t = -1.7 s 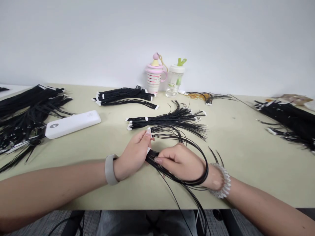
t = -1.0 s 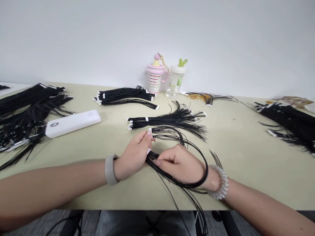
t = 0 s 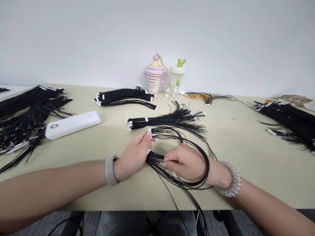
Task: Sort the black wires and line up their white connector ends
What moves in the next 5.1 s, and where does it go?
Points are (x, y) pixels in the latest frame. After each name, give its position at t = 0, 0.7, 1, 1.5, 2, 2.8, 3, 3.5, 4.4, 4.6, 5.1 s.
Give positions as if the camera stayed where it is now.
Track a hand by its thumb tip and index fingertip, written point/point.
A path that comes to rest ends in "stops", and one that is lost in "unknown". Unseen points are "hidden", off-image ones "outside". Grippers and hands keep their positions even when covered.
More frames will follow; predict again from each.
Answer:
looped black wire bundle with white connectors: (175, 170) (175, 162) (176, 163) (175, 167) stops
left hand: (152, 132)/(151, 146) (152, 131)/(152, 146) (153, 133)/(153, 147) (154, 134)/(151, 151) (155, 135)/(151, 152) (155, 134)/(151, 152) (154, 135)/(151, 152) (155, 135)/(151, 152) stops
right hand: (163, 164)/(178, 173) (189, 136)/(188, 138) (226, 99)/(222, 89) (172, 138)/(172, 143) (171, 140)/(170, 143) (171, 142)/(171, 145) (172, 142)/(170, 144) (173, 142)/(169, 143) (170, 142)/(169, 144) (171, 143)/(167, 147) (176, 140)/(171, 144)

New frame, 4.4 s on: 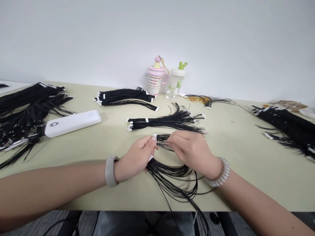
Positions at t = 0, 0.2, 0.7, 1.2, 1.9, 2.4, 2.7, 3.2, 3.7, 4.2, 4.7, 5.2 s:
looped black wire bundle with white connectors: (175, 170) (176, 171) (176, 170) (176, 164) (174, 175) (176, 163) (176, 163) (176, 164) (176, 167) (176, 170) (176, 172) (177, 173)
left hand: (157, 137)/(153, 154) (159, 139)/(153, 155) (157, 138)/(153, 155) (153, 132)/(151, 148) (152, 132)/(149, 147) (151, 132)/(150, 148) (153, 132)/(150, 149) (154, 133)/(152, 149) (156, 135)/(153, 151) (157, 138)/(153, 153) (159, 139)/(154, 154) (159, 140)/(154, 155)
right hand: (171, 143)/(169, 145) (172, 145)/(168, 148) (176, 141)/(172, 145) (178, 150)/(192, 147) (159, 163)/(172, 173) (205, 117)/(204, 114) (206, 114)/(216, 92) (179, 138)/(176, 121) (174, 141)/(164, 136) (176, 141)/(174, 146) (178, 142)/(176, 149) (173, 145)/(173, 150)

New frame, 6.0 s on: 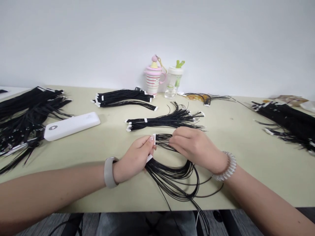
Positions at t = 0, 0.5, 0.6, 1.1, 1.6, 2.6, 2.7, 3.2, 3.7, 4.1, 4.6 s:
looped black wire bundle with white connectors: (175, 170) (175, 163) (174, 161) (174, 175) (173, 173) (175, 165) (175, 166) (175, 168) (174, 167) (174, 168) (175, 172)
left hand: (154, 138)/(152, 154) (149, 132)/(148, 147) (149, 131)/(147, 146) (148, 132)/(149, 147) (148, 130)/(148, 144) (152, 133)/(151, 149) (152, 134)/(151, 150) (153, 135)/(151, 152) (153, 135)/(152, 151) (153, 135)/(152, 152) (157, 138)/(152, 154)
right hand: (172, 143)/(173, 147) (180, 160)/(202, 156) (181, 169)/(203, 165) (157, 164)/(173, 172) (158, 160)/(161, 169) (175, 136)/(175, 141) (171, 138)/(172, 144) (170, 139)/(170, 142) (169, 139)/(168, 142) (168, 140)/(167, 142) (168, 145)/(168, 149)

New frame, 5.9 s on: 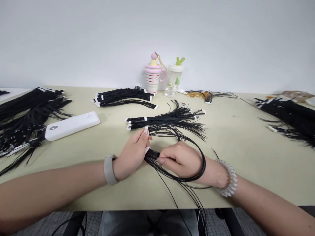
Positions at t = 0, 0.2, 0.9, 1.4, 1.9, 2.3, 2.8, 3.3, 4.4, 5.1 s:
looped black wire bundle with white connectors: (174, 169) (175, 168) (176, 161) (176, 167) (176, 167) (176, 168) (175, 169) (176, 166) (174, 168) (175, 163)
left hand: (150, 130)/(148, 144) (149, 130)/(149, 145) (151, 132)/(150, 147) (154, 135)/(152, 151) (156, 136)/(153, 152) (155, 136)/(152, 151) (156, 139)/(152, 153) (154, 134)/(151, 150) (148, 129)/(148, 143) (150, 132)/(149, 149)
right hand: (162, 159)/(172, 169) (172, 161)/(180, 168) (197, 111)/(196, 101) (165, 138)/(168, 145) (165, 139)/(167, 144) (166, 138)/(167, 144) (162, 140)/(163, 145) (169, 142)/(172, 140) (165, 160)/(168, 168) (195, 115)/(196, 104)

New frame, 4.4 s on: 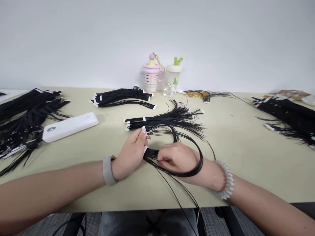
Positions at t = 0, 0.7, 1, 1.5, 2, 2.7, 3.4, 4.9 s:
looped black wire bundle with white connectors: (172, 168) (174, 162) (173, 164) (174, 167) (173, 168) (174, 170) (175, 161) (172, 157)
left hand: (147, 129)/(146, 143) (149, 132)/(148, 149) (150, 133)/(150, 150) (152, 135)/(151, 152) (153, 135)/(150, 152) (154, 137)/(151, 155) (148, 131)/(148, 147) (146, 130)/(146, 145)
right hand: (164, 160)/(167, 167) (193, 115)/(194, 104) (167, 138)/(168, 142) (164, 138)/(165, 141) (164, 141)/(165, 142) (163, 142)/(165, 145) (170, 147)/(181, 143) (217, 101)/(211, 97)

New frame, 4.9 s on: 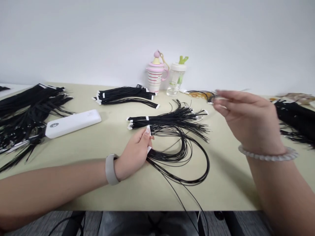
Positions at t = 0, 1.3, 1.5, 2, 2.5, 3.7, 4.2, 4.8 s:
looped black wire bundle with white connectors: (176, 158) (178, 169) (178, 171) (179, 175) (179, 179) (176, 181) (177, 180) (176, 178)
left hand: (150, 129)/(149, 145) (159, 137)/(155, 152) (161, 138)/(155, 151) (163, 141)/(157, 153) (164, 142)/(158, 154) (163, 141)/(157, 155) (163, 140)/(159, 153) (162, 137)/(157, 152)
right hand: (226, 102)/(219, 97) (170, 143)/(172, 149) (173, 144)/(178, 153) (177, 143)/(179, 152) (174, 150)/(177, 156) (171, 156)/(175, 160) (172, 146)/(177, 151) (177, 146)/(174, 150)

